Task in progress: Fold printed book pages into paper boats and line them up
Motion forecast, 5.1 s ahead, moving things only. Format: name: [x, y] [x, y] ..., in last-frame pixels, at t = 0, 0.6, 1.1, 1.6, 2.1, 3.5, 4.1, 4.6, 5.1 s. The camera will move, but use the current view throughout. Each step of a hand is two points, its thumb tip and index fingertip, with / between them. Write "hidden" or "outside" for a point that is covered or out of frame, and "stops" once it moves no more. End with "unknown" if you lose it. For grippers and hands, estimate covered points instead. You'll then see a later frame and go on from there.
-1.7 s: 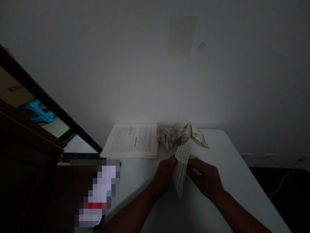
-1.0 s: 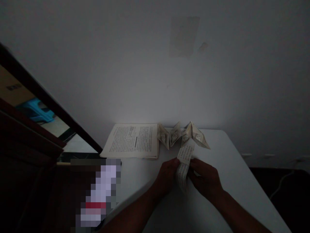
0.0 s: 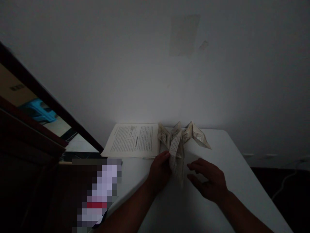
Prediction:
folded paper boat: [177, 155] [174, 149] [198, 134] [214, 138] stops
printed book page: [133, 139] [133, 139] [133, 139] [133, 139] [133, 139] [133, 139] [133, 140] [136, 135] [181, 180]
left hand: [170, 154]/[176, 155] [166, 151]/[172, 150] [175, 159]/[178, 156] [178, 163]/[180, 163] [176, 163]/[176, 168] [157, 156]/[155, 153] [151, 150]/[152, 152] [151, 145]/[151, 146] [189, 189]/[188, 188]
right hand: [189, 176]/[188, 169] [189, 175]/[187, 174] [213, 157]/[212, 155] [224, 149]/[224, 148] [220, 150]/[223, 147] [189, 168]/[187, 170] stops

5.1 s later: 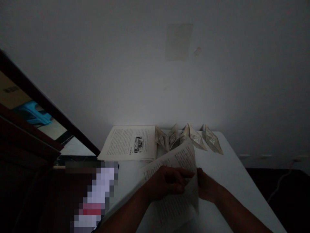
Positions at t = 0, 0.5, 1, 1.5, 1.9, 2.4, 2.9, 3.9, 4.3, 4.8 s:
printed book page: [174, 181] [188, 162] [180, 166] [180, 168] [183, 170] [185, 171] stops
left hand: [185, 191]/[184, 190] [150, 151]/[150, 148] [176, 163]/[175, 156] [172, 161]/[172, 159] [172, 163]/[172, 167] [173, 163]/[169, 169] stops

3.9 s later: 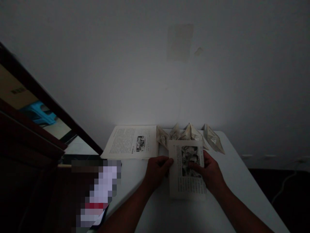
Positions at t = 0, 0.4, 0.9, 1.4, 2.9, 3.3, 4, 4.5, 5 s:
printed book page: [187, 169] [187, 169] [187, 169] [187, 169] [182, 166] [181, 167] [179, 169] [178, 168] [180, 170]
left hand: [172, 160]/[173, 167] [173, 160]/[173, 170] [173, 161]/[173, 168] [172, 160]/[172, 168] [167, 156]/[164, 167] [166, 155]/[165, 163] [171, 161]/[170, 164] stops
right hand: [189, 164]/[192, 152] [189, 163]/[192, 152] [190, 164]/[191, 152] [189, 164]/[192, 153] [195, 164]/[195, 145] [196, 162]/[196, 146] [193, 164]/[192, 153] [194, 163]/[191, 165] [196, 161]/[193, 163]

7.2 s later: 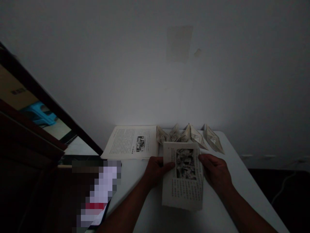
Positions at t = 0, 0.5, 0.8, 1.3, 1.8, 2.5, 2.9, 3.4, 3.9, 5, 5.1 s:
printed book page: [182, 175] [183, 175] [183, 176] [184, 178] [184, 180] [177, 166] [174, 161] [171, 159] [169, 157] [174, 160] [177, 163]
left hand: [174, 165]/[174, 167] [175, 166]/[175, 168] [175, 166]/[175, 169] [176, 168]/[176, 170] [177, 169]/[178, 172] [168, 158]/[169, 160] [166, 156]/[167, 157] [163, 154]/[163, 154] [162, 153]/[162, 153] [165, 155]/[166, 157] [168, 157]/[168, 160]
right hand: [200, 158]/[196, 157] [201, 157]/[197, 155] [202, 157]/[198, 154] [202, 156]/[199, 154] [204, 155]/[201, 154] [193, 162]/[189, 169] [192, 163]/[187, 167] [191, 164]/[187, 166] [190, 166]/[187, 169] [194, 161]/[188, 160] [194, 161]/[189, 162]

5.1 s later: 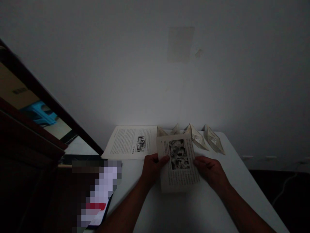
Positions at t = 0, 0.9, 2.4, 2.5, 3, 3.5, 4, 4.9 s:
printed book page: [178, 163] [179, 167] [186, 191] stops
left hand: [169, 157]/[169, 160] [171, 160]/[171, 162] [187, 186]/[187, 181] [187, 186]/[188, 181] [186, 183]/[188, 179] stops
right hand: [195, 161]/[189, 162] [193, 162]/[188, 165] [198, 177]/[203, 184] [198, 178]/[197, 182] [198, 182]/[193, 179] [199, 185]/[193, 182] [200, 197]/[190, 166] [190, 174]/[187, 155]

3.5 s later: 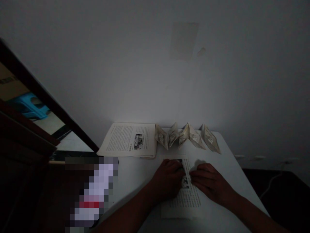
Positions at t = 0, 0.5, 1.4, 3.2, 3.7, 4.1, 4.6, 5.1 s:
printed book page: [183, 189] [184, 190] [183, 190] [187, 175] [182, 168] [189, 166] [185, 184] [187, 184]
left hand: [183, 181]/[186, 176] [183, 180]/[188, 175] [182, 181]/[186, 176] [175, 168]/[178, 162] [170, 162]/[178, 160] [176, 168]/[181, 156] [177, 163]/[176, 165] [178, 163]/[176, 168]
right hand: [196, 183]/[190, 181] [197, 195]/[187, 164] [188, 173]/[185, 153] [195, 165]/[191, 162] [192, 170]/[186, 154] [199, 162]/[195, 154] [186, 171]/[184, 168] [190, 162]/[189, 168]

